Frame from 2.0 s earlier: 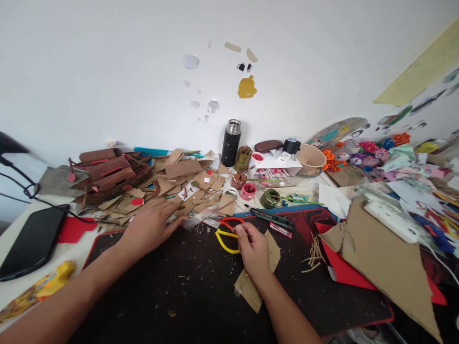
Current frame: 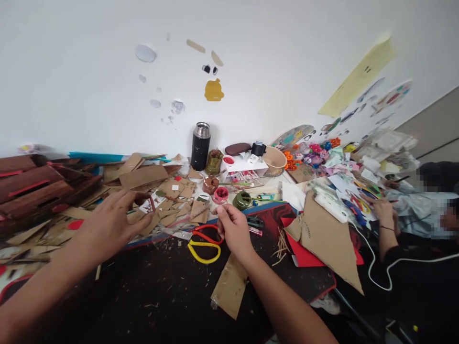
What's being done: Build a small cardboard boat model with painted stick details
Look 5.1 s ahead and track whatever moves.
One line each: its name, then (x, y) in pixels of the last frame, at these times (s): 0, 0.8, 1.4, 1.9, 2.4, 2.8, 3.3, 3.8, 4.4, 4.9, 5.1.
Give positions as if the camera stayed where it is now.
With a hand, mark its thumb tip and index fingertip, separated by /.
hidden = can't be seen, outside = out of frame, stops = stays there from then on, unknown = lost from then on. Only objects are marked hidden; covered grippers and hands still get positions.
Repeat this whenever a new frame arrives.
short brown painted stick: (152, 204) (154, 212) (154, 217) (142, 203) (143, 208) (145, 206) hidden hidden hidden hidden hidden
clear plastic strip: (189, 221) (182, 222) (179, 230) hidden hidden hidden hidden hidden hidden hidden hidden
left hand: (153, 212)/(149, 202) (154, 221)/(151, 208) (152, 227)/(151, 213) (144, 206)/(138, 202) (144, 211)/(138, 203) (146, 211)/(142, 204) (146, 210)/(142, 201) (142, 208)/(135, 209) (141, 264)/(134, 285) (114, 293)/(123, 292) (131, 299)/(141, 290)
right hand: (217, 207)/(216, 220) (203, 208)/(205, 220) (195, 217)/(202, 231) (197, 230)/(196, 241) (193, 244)/(190, 250) stops

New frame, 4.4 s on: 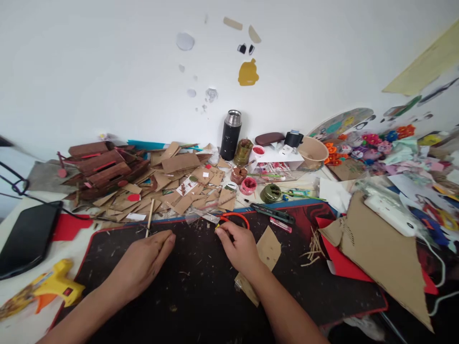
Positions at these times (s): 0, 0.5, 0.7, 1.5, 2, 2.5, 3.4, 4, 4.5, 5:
brown cardboard rectangle: (181, 162) (181, 162) (181, 162) (181, 162) (181, 162) (180, 161) (196, 241) (189, 236) (181, 245) (197, 200)
left hand: (176, 237)/(171, 252) (157, 255)/(163, 256) (168, 263)/(176, 258) (173, 268)/(182, 263) (172, 229)/(179, 227) (179, 171)/(180, 158) (168, 251)/(195, 229) (157, 237)/(171, 224) (158, 249)/(166, 247) (168, 177)/(166, 166)
right hand: (218, 229)/(216, 234) (219, 229)/(217, 234) (219, 228)/(217, 233) (249, 244)/(247, 250) (246, 227)/(242, 234) (237, 236)/(233, 241) (218, 234)/(208, 240) (213, 227)/(213, 239) (206, 230)/(205, 242) (220, 198)/(219, 211)

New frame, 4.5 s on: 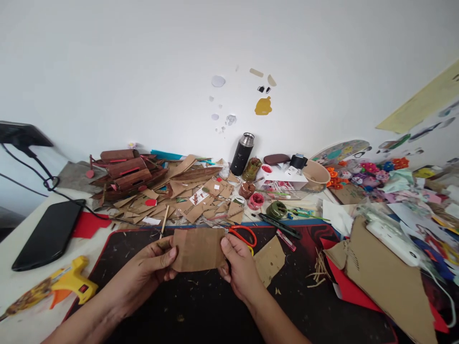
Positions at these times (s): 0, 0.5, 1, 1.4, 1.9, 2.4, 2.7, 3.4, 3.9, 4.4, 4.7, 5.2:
brown cardboard rectangle: (199, 249) (214, 209) (234, 195) (242, 194) (234, 200) (230, 201) (229, 202) (226, 204) stops
brown cardboard boat hull: (198, 174) (198, 174) (201, 173) (189, 186) (195, 256) (189, 259) stops
black smartphone: (49, 234) (49, 234) (49, 234) (49, 234) (49, 234) (54, 227) (60, 222) (55, 222) (50, 236) stops
left hand: (183, 250)/(184, 250) (187, 186)/(185, 176) (194, 179)/(192, 167) (178, 194)/(172, 175) (179, 272)/(188, 239) (76, 224)/(40, 216) (83, 222)/(45, 221) (86, 215)/(34, 220) outside/(4, 251) (30, 221)/(32, 217) (144, 220)/(147, 218) (207, 203)/(202, 218)
right hand: (223, 237)/(217, 250) (236, 209)/(232, 221) (251, 199)/(247, 212) (259, 200)/(253, 208) (250, 204)/(248, 213) (247, 205)/(245, 217) (246, 205)/(242, 216) (242, 207)/(240, 220) (239, 207)/(238, 221) (238, 208)/(237, 220) (239, 208)/(238, 221) (241, 209)/(241, 225)

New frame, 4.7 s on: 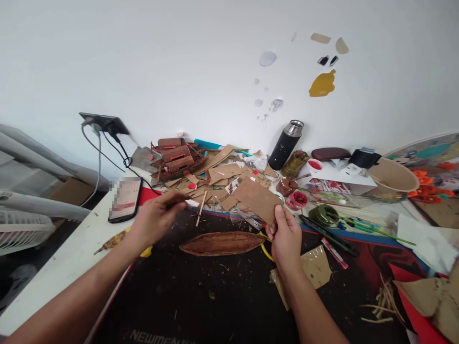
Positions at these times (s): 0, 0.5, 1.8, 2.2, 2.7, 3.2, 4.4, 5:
brown cardboard rectangle: (259, 199) (262, 196) (251, 196) (252, 196) (254, 200) (252, 196) (243, 203) (242, 203)
left hand: (187, 200)/(189, 199) (245, 194)/(238, 208) (235, 190)/(224, 198) (233, 188)/(222, 198) (236, 195)/(220, 201) (237, 196)/(227, 195) (231, 186)/(228, 190) (234, 192)/(226, 190)
right hand: (277, 205)/(274, 218) (280, 206)/(279, 223) (273, 202)/(273, 219) (274, 203)/(272, 217) (278, 202)/(275, 215) (275, 202)/(273, 213) (268, 206)/(266, 215) (268, 206)/(264, 212)

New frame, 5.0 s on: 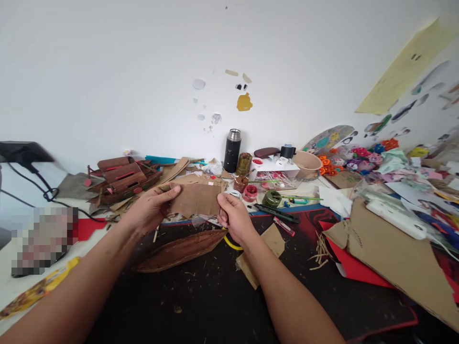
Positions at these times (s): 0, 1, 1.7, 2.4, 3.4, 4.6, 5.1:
brown cardboard rectangle: (196, 199) (195, 205) (197, 197) (192, 207) (193, 202) (184, 200) (186, 219)
left hand: (184, 188)/(179, 192) (184, 189)/(183, 193) (181, 188)/(176, 200) (182, 187)/(173, 199) (196, 220)/(196, 178) (189, 216)/(191, 171) (182, 234)/(196, 192)
right hand: (218, 194)/(220, 204) (213, 197)/(220, 209) (216, 197)/(221, 211) (207, 203)/(210, 211) (216, 195)/(214, 209) (214, 194)/(211, 203) (210, 198)/(209, 203)

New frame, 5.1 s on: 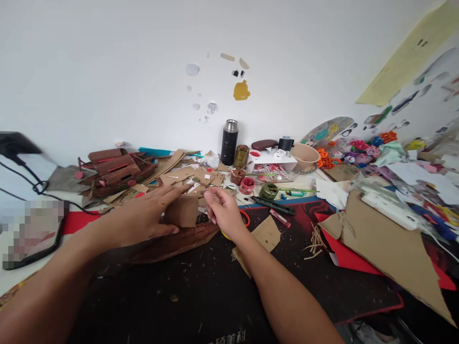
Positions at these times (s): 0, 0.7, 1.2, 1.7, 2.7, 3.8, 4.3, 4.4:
brown cardboard rectangle: (181, 211) (168, 205) (158, 201) (161, 203) (174, 213) stops
brown cardboard boat hull: (174, 244) (172, 245) (172, 239) (172, 220) (190, 218) stops
right hand: (205, 190)/(205, 196) (186, 228)/(190, 229) (190, 225)/(193, 226) (187, 207)/(191, 211) (200, 201)/(198, 204) (198, 201)/(196, 206) stops

